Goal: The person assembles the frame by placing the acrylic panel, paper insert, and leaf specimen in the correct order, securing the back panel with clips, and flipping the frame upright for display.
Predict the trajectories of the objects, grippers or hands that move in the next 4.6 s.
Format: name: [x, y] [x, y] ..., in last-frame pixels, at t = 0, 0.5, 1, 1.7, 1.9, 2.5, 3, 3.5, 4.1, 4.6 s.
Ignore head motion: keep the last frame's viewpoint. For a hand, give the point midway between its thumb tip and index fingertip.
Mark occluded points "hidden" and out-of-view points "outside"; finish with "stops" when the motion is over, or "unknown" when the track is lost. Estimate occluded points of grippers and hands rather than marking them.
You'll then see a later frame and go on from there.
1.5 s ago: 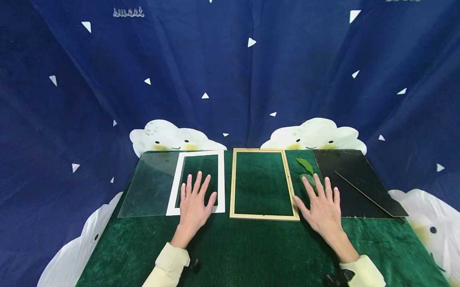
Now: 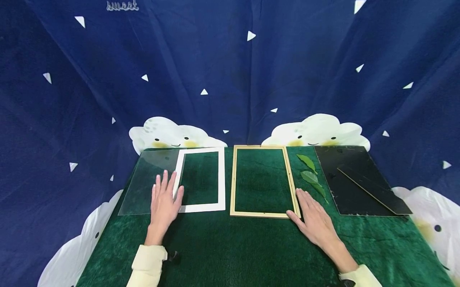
left hand: [181, 180] [150, 188] [139, 190] [138, 195] [137, 196] [136, 196] [137, 197] [137, 197] [135, 202] [135, 197]

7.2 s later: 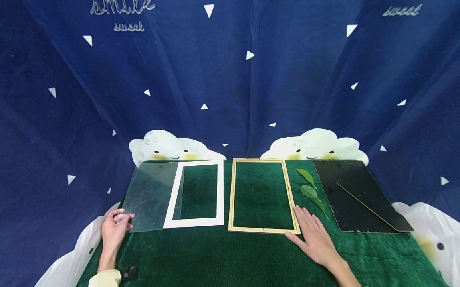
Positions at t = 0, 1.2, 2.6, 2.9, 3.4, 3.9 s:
clear acrylic panel: [152, 195] [155, 196] [157, 196] [159, 196] [162, 196] [170, 196]
left hand: [128, 213] [132, 210] [133, 211] [133, 210] [136, 209] [144, 208]

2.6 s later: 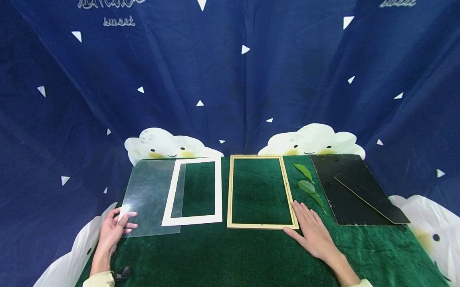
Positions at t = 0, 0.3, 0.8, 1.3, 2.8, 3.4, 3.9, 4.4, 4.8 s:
clear acrylic panel: [154, 195] [156, 194] [160, 195] [167, 194] [186, 192] [194, 190] [204, 187] [218, 185] [230, 184]
left hand: [130, 211] [130, 210] [133, 209] [141, 208] [160, 205] [169, 203] [180, 200] [192, 197] [203, 196]

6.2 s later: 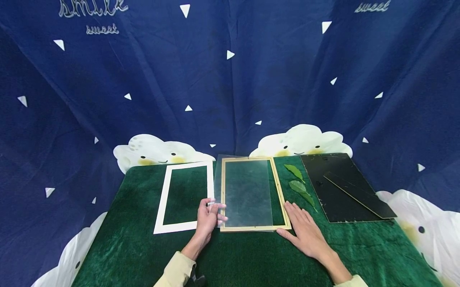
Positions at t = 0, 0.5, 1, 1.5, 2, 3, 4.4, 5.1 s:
left hand: [218, 202] [222, 202] [226, 199] [228, 198] [230, 198] [230, 199] [228, 203] [230, 207]

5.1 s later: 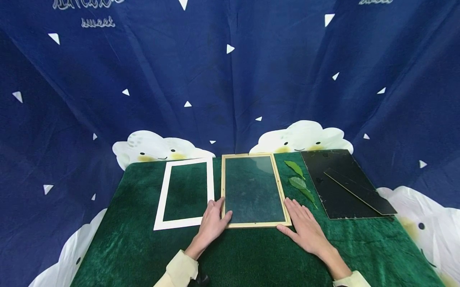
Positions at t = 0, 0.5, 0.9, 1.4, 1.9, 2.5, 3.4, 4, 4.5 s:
left hand: [230, 204] [231, 204] [232, 207] [231, 206] [229, 206] [229, 206] [226, 207] [221, 203] [209, 200]

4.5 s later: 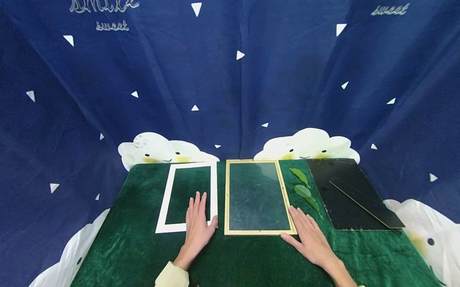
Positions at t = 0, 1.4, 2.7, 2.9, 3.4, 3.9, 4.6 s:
left hand: [213, 204] [171, 202] [167, 205] stops

